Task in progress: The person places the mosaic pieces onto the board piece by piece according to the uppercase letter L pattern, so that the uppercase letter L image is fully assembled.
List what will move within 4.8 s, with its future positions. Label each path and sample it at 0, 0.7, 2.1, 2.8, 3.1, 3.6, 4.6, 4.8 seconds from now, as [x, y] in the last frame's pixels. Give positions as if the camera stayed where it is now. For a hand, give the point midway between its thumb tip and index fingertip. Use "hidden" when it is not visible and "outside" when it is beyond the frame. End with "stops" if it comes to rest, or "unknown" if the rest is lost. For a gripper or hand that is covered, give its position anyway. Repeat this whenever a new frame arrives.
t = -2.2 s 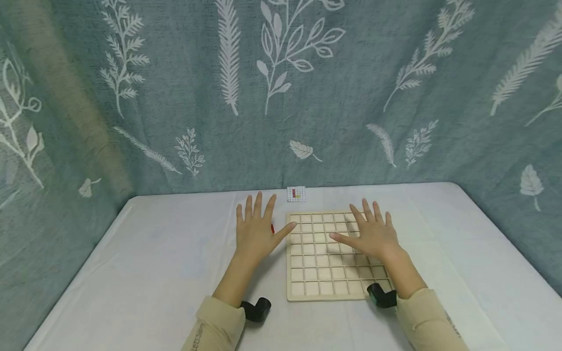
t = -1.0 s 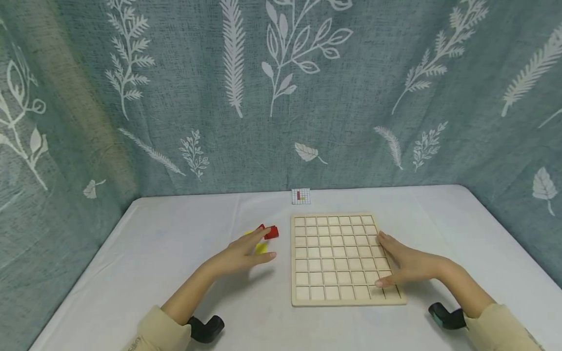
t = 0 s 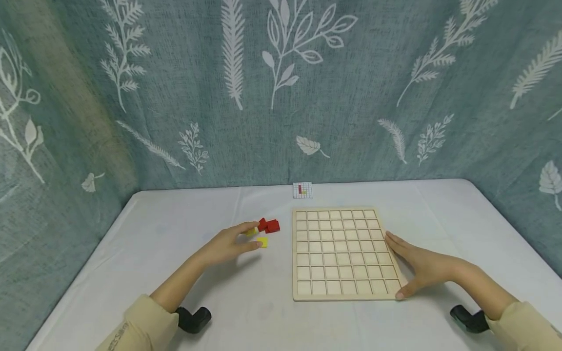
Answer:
red square mosaic tile: [262, 224] [262, 224] [262, 224] [262, 216] [263, 217] [272, 221] [311, 221] [316, 220]
left hand: [250, 231] [244, 224] [255, 224] [255, 217] [255, 217] [263, 222] [303, 222] [308, 221]

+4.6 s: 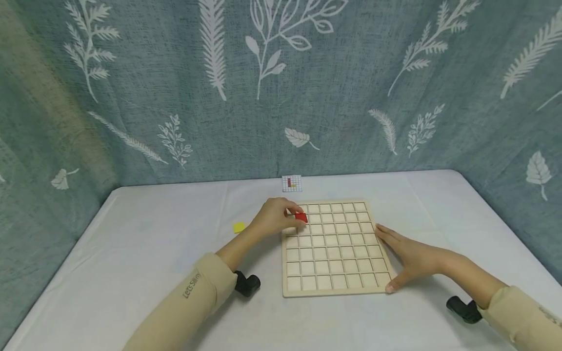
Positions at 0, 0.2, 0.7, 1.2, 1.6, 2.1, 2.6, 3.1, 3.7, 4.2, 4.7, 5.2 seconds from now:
red square mosaic tile: [301, 217] [306, 216] [314, 217] stops
left hand: [293, 218] [298, 217] [306, 218] [308, 219] [308, 218] [307, 220] [310, 220] [319, 220] [280, 227] [239, 220] [237, 218] [244, 212]

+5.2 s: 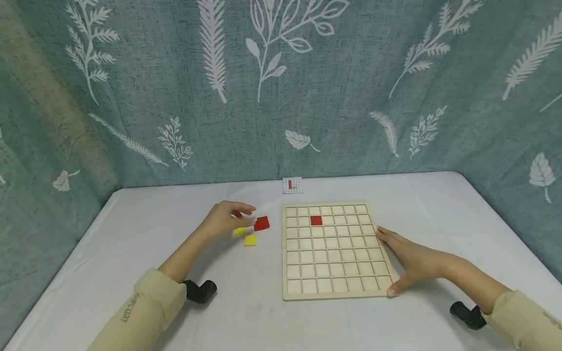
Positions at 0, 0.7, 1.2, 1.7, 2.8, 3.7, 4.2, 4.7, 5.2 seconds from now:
left hand: [244, 214] [256, 219] [258, 221] [259, 220] [257, 221] [257, 221] [256, 221] [254, 215] [254, 214]

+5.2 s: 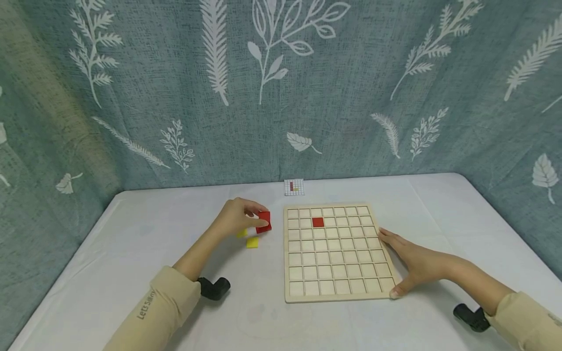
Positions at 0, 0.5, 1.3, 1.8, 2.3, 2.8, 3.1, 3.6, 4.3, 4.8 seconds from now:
red square mosaic tile: [264, 216] [276, 221] [300, 221] [314, 231] [320, 232] stops
left hand: [256, 216] [268, 221] [293, 221] [305, 229] [310, 232] [311, 232] [312, 234] [311, 234] [316, 235] [300, 229]

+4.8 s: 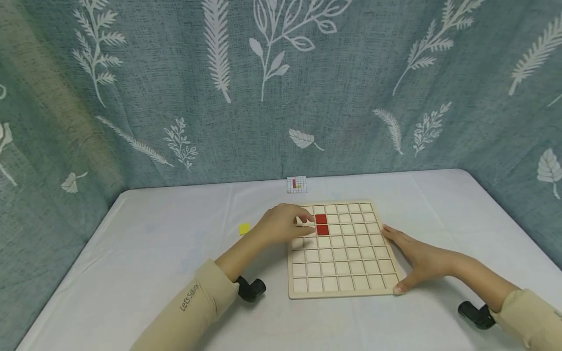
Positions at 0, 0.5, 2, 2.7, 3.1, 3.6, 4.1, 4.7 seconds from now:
left hand: [303, 226] [271, 218] [260, 221] stops

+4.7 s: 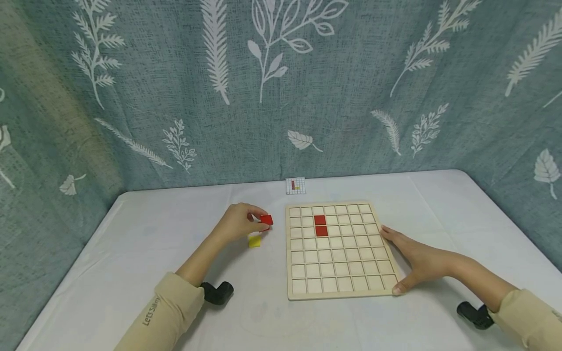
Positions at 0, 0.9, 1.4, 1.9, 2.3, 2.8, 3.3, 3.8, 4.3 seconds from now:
red square mosaic tile: [266, 219] [302, 227] [313, 229] [321, 240] stops
left hand: [258, 221] [293, 227] [304, 230] [311, 240] [314, 241] [314, 242] [315, 241] [317, 240] [306, 238]

